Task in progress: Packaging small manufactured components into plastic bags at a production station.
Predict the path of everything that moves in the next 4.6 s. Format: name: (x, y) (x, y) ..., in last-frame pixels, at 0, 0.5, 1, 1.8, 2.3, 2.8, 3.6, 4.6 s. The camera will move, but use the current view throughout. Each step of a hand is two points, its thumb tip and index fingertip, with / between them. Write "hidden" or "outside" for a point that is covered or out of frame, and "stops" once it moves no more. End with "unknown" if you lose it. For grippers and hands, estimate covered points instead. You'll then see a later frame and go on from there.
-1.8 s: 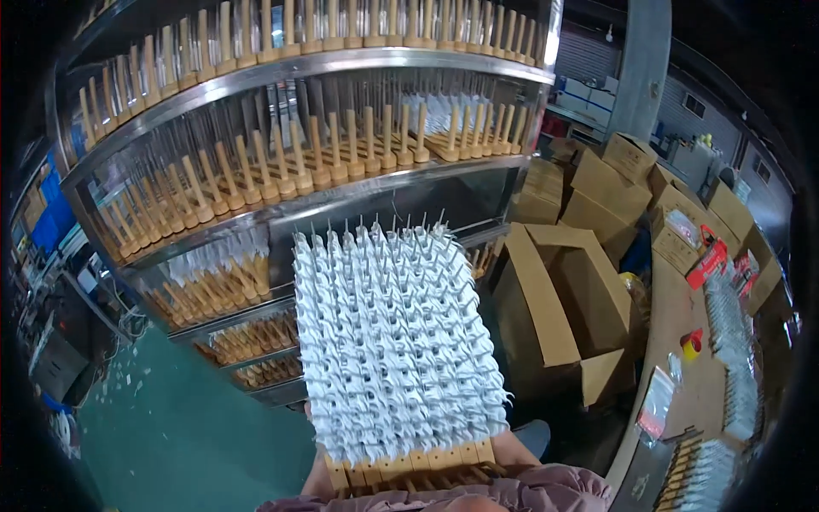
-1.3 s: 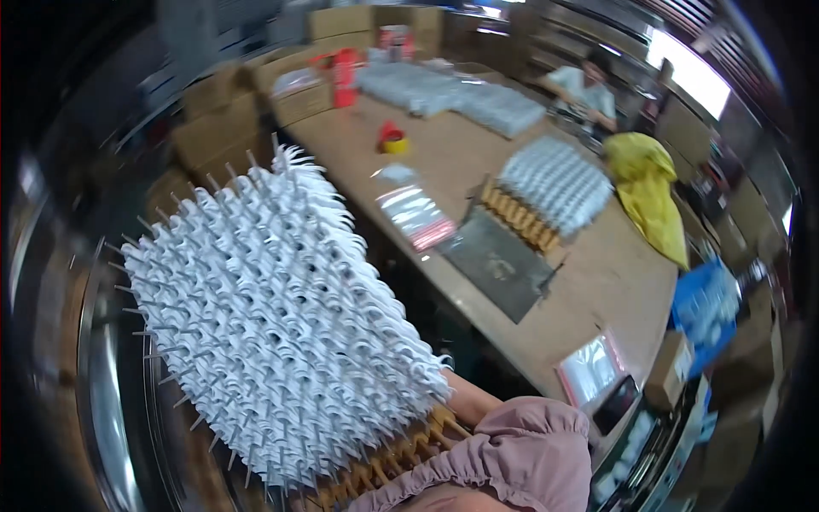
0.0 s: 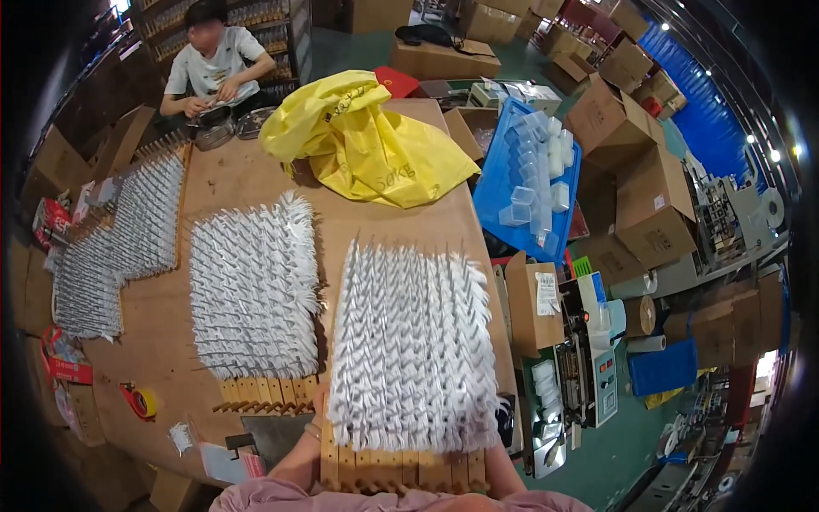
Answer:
stack of wooden racks with white parts: (412, 358) (406, 296) (398, 299) (396, 323) stops
single wooden rack with metal pins: hidden hidden hidden hidden hidden (468, 362) (443, 499) (310, 487)
red plastic stool: hidden hidden (437, 491) (378, 480) (379, 476) hidden hidden (370, 494)
left hand: (339, 386)/(351, 380) (340, 315)/(354, 313) (313, 317)/(325, 316) (405, 491)/(405, 474) (399, 497)/(397, 478) (377, 489)/(373, 488) (382, 479)/(389, 469) (252, 464)/(262, 464)
right hand: (466, 393)/(458, 375) (456, 310)/(445, 297) (471, 305)/(472, 300) (496, 346)/(491, 337) (492, 373)/(497, 362) (480, 355)/(478, 353) (522, 426)/(536, 422) (402, 468)/(416, 466)

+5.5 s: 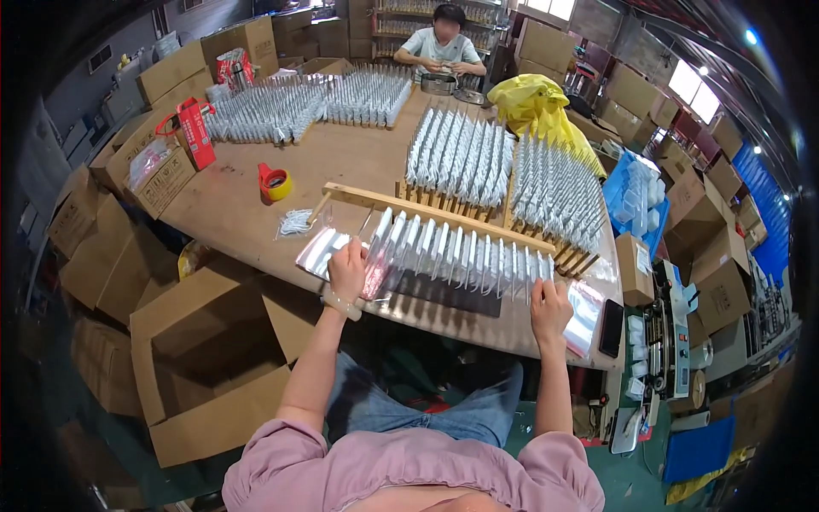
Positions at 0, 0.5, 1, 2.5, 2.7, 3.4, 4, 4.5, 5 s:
clear zip bag: (296, 223) (296, 223) (302, 217) (431, 378) (455, 374) (459, 377) (461, 376) (452, 374) (434, 371)
bunch of white plastic parts: hidden hidden (533, 276) (524, 273) (529, 321) (459, 369) (458, 373) (448, 374) (429, 371)
left hand: (353, 242)/(363, 260) (348, 250)/(353, 267) (326, 227)/(325, 223) (395, 383)/(402, 380) (420, 380)/(427, 379) (442, 384)/(450, 382) (444, 385)/(451, 383) (429, 377)/(436, 375) (416, 368)/(418, 364)
right hand: (536, 284)/(540, 295) (526, 278)/(531, 286) (526, 306)/(549, 291) (524, 281)/(536, 265) (523, 326)/(528, 309) (474, 374)/(472, 368) (469, 374)/(457, 362) (474, 372)/(459, 364) (464, 368)/(454, 363)

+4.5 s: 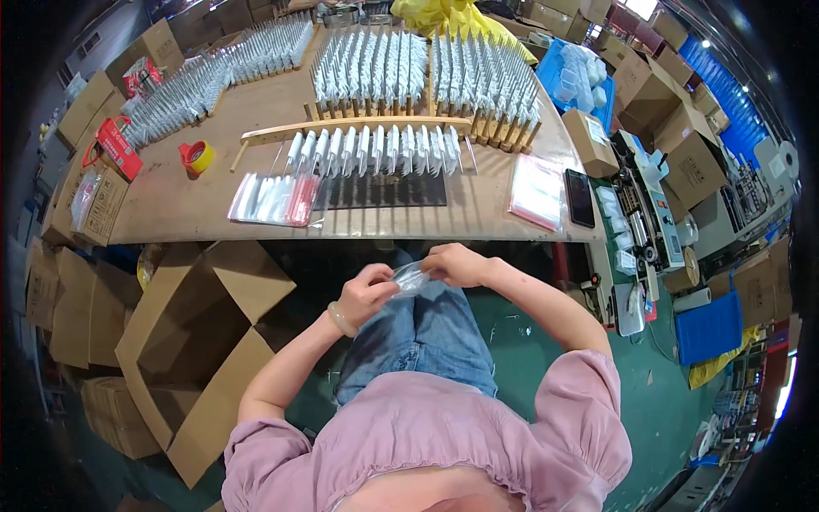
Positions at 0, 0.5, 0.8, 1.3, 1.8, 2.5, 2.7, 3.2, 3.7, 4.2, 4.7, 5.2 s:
clear zip bag: (408, 278) (388, 280) (387, 277) (387, 281) (390, 292) (377, 307) (353, 319) (195, 339) (225, 367) hidden hidden hidden
clear zip bag: hidden hidden hidden hidden hidden hidden hidden hidden hidden (267, 206) (291, 262) (370, 274)
bunch of white plastic parts: (408, 282) (387, 284) (386, 283) (388, 285) (389, 298) (381, 317) (351, 330) (196, 340) (225, 367) hidden hidden hidden
red plastic stool: hidden hidden hidden hidden hidden hidden hidden (426, 327) (400, 345) (385, 334) stops
left hand: (390, 292)/(396, 287) (374, 287)/(374, 281) (377, 288)/(377, 282) (365, 284)/(362, 273) (374, 288)/(374, 286) (367, 298)/(368, 299) (323, 312)/(326, 315) (252, 361)/(224, 340) (269, 316)/(258, 317) (279, 214)/(275, 211) (305, 288)/(304, 279) (374, 270)/(370, 265)
right hand: (439, 275)/(420, 270) (427, 272)/(413, 270) (417, 277)/(405, 269) (419, 272)/(415, 265) (426, 283)/(425, 278) (393, 299)/(396, 296) (394, 295)/(397, 292) (411, 353)/(410, 346) (370, 364)/(382, 363) (368, 318)/(369, 315) (326, 272)/(327, 275) (370, 261)/(375, 269)

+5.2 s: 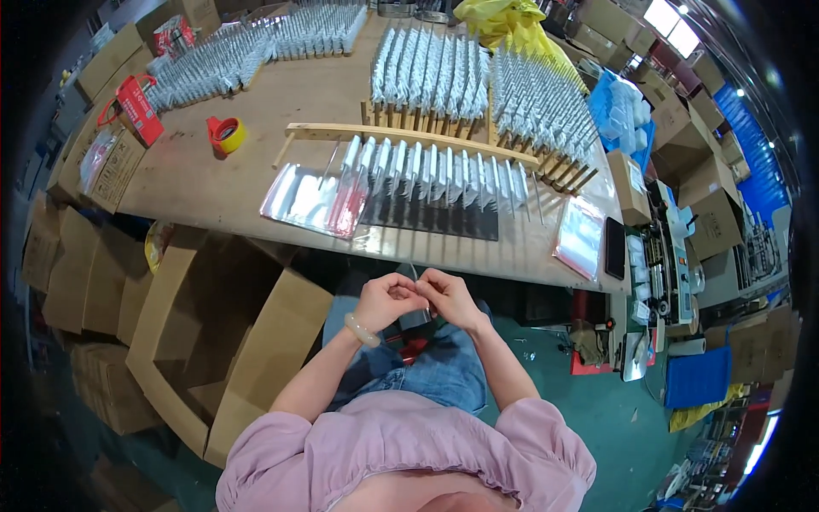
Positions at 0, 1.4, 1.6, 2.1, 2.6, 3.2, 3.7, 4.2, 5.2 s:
clear zip bag: (413, 300) (414, 302) (418, 300) (435, 297) (444, 313) (439, 313) (427, 320) (406, 315) (373, 330)
bunch of white plastic parts: (512, 183) (503, 183) (500, 182) (490, 288) (449, 313) (439, 316) (425, 329) (403, 326) (370, 339)
left hand: (419, 296)/(415, 289) (399, 293)/(398, 291) (405, 295)/(404, 291) (423, 294)/(424, 288) (436, 308)/(436, 302) (430, 304)/(431, 300) (413, 326)/(417, 319) (378, 304)/(381, 297) (365, 317)/(366, 315)
right hand: (417, 286)/(420, 294) (481, 182)/(501, 177) (474, 181)/(493, 175) (483, 288)/(490, 272) (450, 327)/(443, 311) (447, 321)/(439, 299) (458, 316)/(440, 309) (439, 308)/(439, 304) (386, 322)/(388, 318)

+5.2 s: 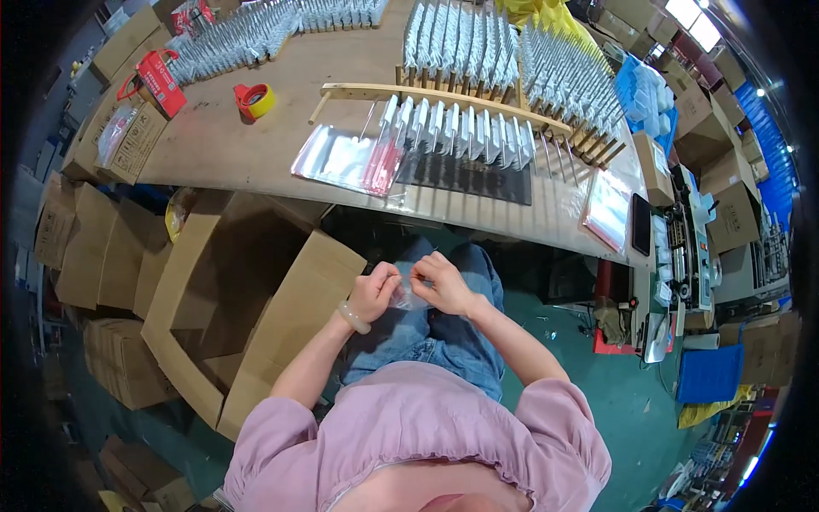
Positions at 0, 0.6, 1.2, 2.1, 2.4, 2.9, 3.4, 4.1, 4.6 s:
clear zip bag: (403, 292) (265, 267) hidden hidden hidden hidden hidden hidden hidden
clear zip bag: hidden hidden (385, 215) (455, 252) (459, 251) (446, 247) (439, 256) (452, 256) (465, 261)
bunch of white plastic parts: (402, 298) (264, 270) hidden hidden hidden hidden hidden hidden hidden
bunch of white plastic parts: hidden hidden hidden (519, 147) (519, 147) (521, 146) (516, 141) (526, 193) (475, 251)
left hand: (396, 278)/(396, 277) (330, 210)/(324, 200) (380, 227)/(378, 222) (452, 259)/(453, 254) (454, 248)/(456, 249) (430, 244)/(427, 242) (425, 255)/(423, 254) (444, 252)/(444, 244) (456, 253)/(458, 248)
right hand: (417, 284)/(419, 280) (426, 262)/(430, 260) (419, 248)/(418, 247) (455, 253)/(456, 259) (469, 248)/(468, 245) (499, 162)/(526, 149) (499, 140)/(521, 135) (505, 200)/(521, 187) (476, 268)/(470, 245)

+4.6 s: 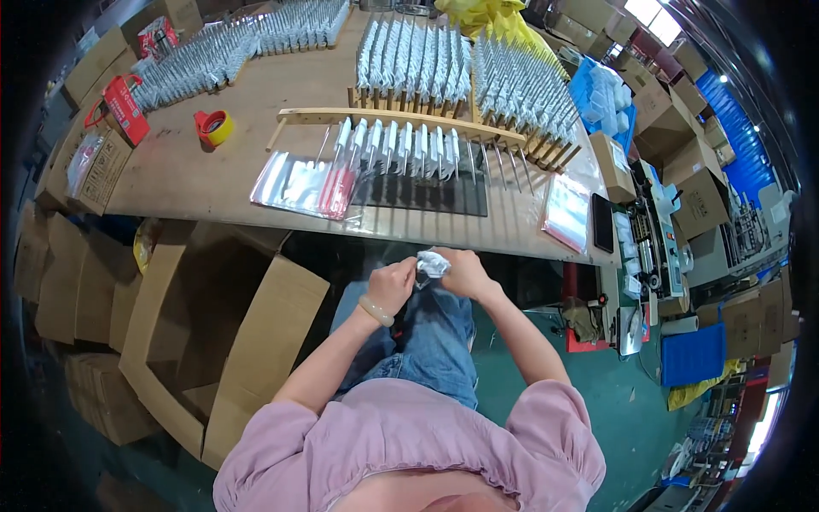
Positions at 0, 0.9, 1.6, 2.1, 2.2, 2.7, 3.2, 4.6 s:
clear zip bag: (424, 275) (429, 275) (413, 287) (391, 280) (384, 281) (371, 311) (339, 307) hidden
bunch of white plastic parts: (433, 265) (430, 274) (412, 290) (387, 284) (381, 285) (368, 315) (331, 319) hidden
left hand: (414, 268)/(416, 263) (415, 265)/(416, 261) (397, 287)/(400, 280) (372, 276)/(374, 268) (363, 277)/(365, 270) (361, 301)/(363, 302) (299, 296)/(302, 298) (382, 280)/(380, 270)
right hand: (436, 281)/(428, 260) (439, 290)/(435, 264) (440, 284)/(432, 279) (425, 275)/(423, 267) (418, 273)/(418, 267) (380, 302)/(382, 293) (392, 290)/(396, 288) (383, 268)/(383, 273)

